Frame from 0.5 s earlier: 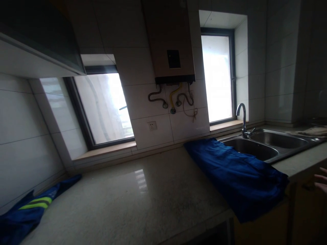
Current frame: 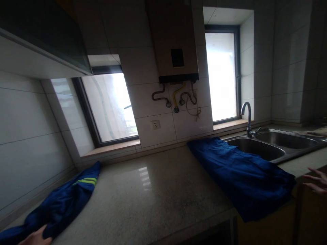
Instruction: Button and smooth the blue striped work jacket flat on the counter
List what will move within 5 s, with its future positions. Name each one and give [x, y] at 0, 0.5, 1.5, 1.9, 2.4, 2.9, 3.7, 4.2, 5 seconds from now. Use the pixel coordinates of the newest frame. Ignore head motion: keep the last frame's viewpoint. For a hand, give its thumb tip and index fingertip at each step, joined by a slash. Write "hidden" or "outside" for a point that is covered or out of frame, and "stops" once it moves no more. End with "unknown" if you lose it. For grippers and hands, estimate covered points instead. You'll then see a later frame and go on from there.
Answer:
blue work jacket with yellow stripes: [102, 196] [114, 205] [162, 219] [157, 208] [186, 204] [188, 210] [156, 204] [162, 200] [165, 196]

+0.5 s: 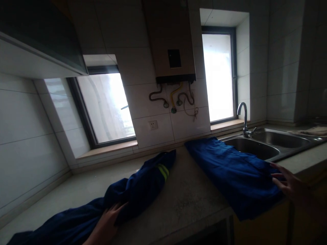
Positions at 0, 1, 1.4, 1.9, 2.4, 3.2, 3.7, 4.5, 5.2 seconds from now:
blue work jacket with yellow stripes: [110, 208] [158, 221] [153, 210] [182, 205] [183, 211] [153, 205] [159, 201] [162, 197] [161, 194]
left hand: [118, 224]/[131, 203] [157, 203]/[153, 215] [171, 163]/[168, 144] [181, 172]/[182, 179] [170, 187]/[170, 188] unknown
right hand: [271, 177]/[268, 164] [184, 160]/[178, 155] [186, 137]/[183, 134] [194, 131]/[189, 125] [199, 129]/[189, 122] [207, 124]/[203, 123] [195, 142]/[197, 139] [174, 171]/[176, 165] [176, 162]/[176, 159]

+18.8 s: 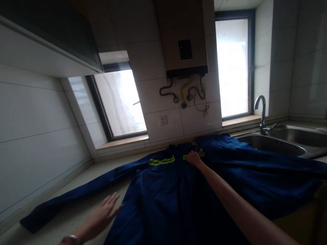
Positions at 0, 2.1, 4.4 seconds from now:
blue work jacket with yellow stripes: [179, 197] [182, 199] [180, 184]
left hand: [118, 206]/[117, 197] [182, 191]/[184, 178] [177, 193]/[183, 187]
right hand: [187, 158]/[188, 159] outside [198, 141]/[199, 142]

